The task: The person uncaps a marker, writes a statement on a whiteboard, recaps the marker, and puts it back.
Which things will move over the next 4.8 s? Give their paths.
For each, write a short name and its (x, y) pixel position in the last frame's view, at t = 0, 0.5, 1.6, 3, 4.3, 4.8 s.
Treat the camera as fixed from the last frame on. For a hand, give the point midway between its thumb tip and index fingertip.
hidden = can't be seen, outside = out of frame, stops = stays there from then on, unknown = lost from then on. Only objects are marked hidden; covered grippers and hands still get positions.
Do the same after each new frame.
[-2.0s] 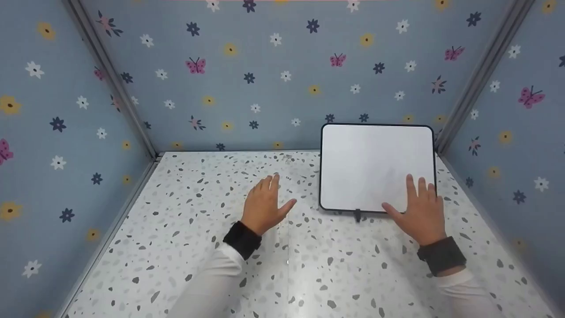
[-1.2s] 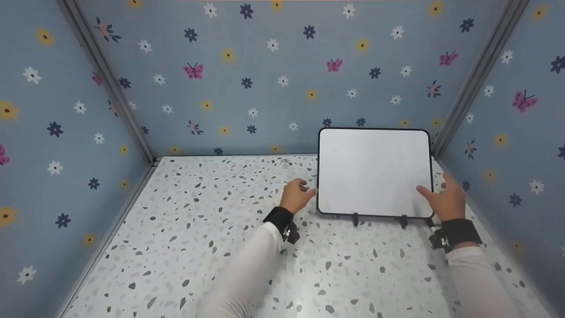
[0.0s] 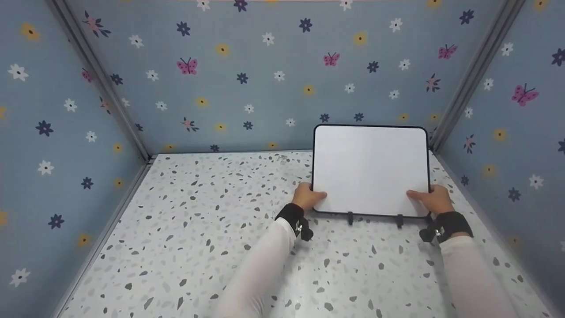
black-framed whiteboard: (371, 170) (359, 174) (325, 185) (314, 210) stops
left hand: (314, 187) (301, 189) (269, 208) (256, 236) stops
right hand: (412, 185) (399, 189) (366, 197) (357, 229) (370, 215) (411, 201)

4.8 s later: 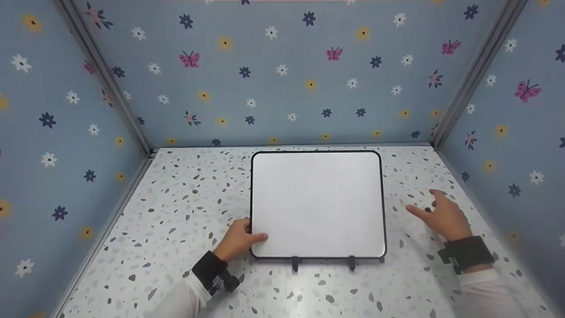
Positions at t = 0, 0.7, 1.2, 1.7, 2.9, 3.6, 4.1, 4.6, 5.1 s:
white marker pen: (436, 229) (436, 227) (436, 227) (433, 221) (356, 212) (331, 242) (328, 243) hidden hidden
black marker cap: (428, 210) (429, 213) (429, 212) (427, 206) (339, 203) (314, 240) (313, 242) (318, 245) (318, 246)
left hand: (259, 230) (260, 229) (259, 229) (255, 221) (290, 213) (307, 236) (306, 241) (307, 246) (307, 248)
right hand: (412, 196) (430, 231) (430, 232) (429, 226) (353, 212) (326, 239) (323, 240) (317, 243) (317, 248)

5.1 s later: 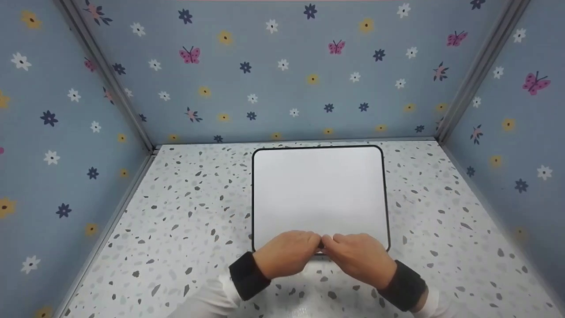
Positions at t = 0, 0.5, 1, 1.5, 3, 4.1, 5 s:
white marker pen: hidden hidden (329, 247) (335, 238) (356, 234) (355, 230) (354, 215)
black marker cap: (320, 243) (320, 243) (321, 244) (311, 239) (226, 210) (226, 228) hidden
left hand: (309, 244) (310, 246) (309, 245) (302, 238) (218, 211) (218, 230) (239, 209)
right hand: (319, 245) (318, 245) (319, 243) (332, 236) (347, 226) (345, 223) (342, 219)

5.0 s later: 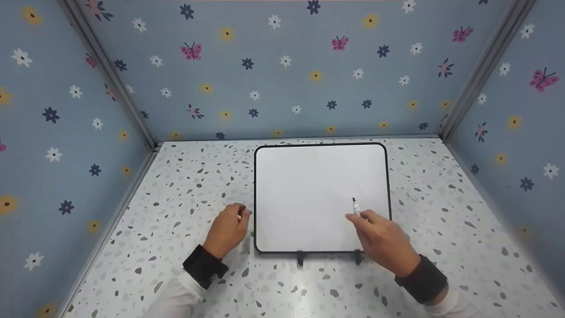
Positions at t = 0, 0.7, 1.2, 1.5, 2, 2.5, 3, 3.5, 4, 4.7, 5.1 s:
white marker pen: (358, 213) (349, 223) (344, 225) (335, 221) (315, 215) (294, 205) (283, 197) (283, 190) stops
left hand: (241, 206) (260, 215) (265, 218) stops
right hand: (345, 217) (342, 215) (319, 215) (312, 207) (296, 204) (277, 196) (268, 190) (270, 186) stops

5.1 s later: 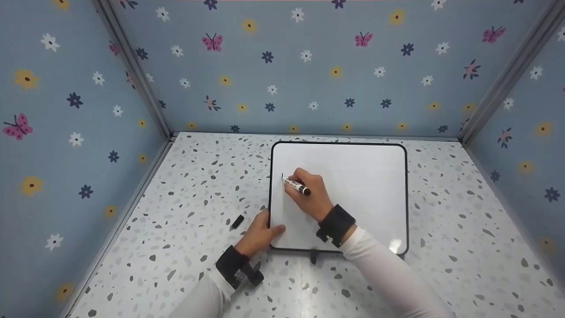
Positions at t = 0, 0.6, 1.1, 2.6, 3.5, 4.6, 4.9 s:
white marker pen: (298, 186) (296, 194) (294, 201) (303, 191) (308, 187) stops
right hand: (285, 181) (284, 189) (284, 197) (291, 187) (295, 182) stops

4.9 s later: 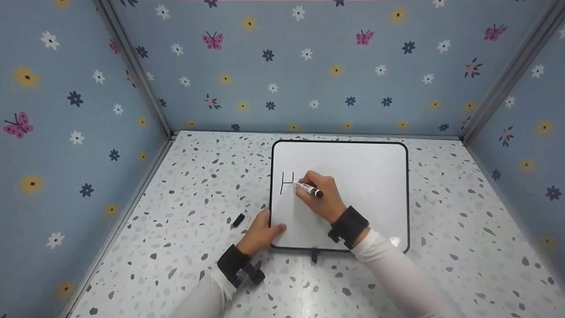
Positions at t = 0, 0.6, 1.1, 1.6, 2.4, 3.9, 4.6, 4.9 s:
white marker pen: (308, 188) (308, 196) (308, 200) (313, 196) (313, 196) (314, 191) (313, 198) (316, 201)
right hand: (295, 183) (295, 192) (295, 196) (299, 191) (301, 190) (302, 185) (300, 193) (302, 196)

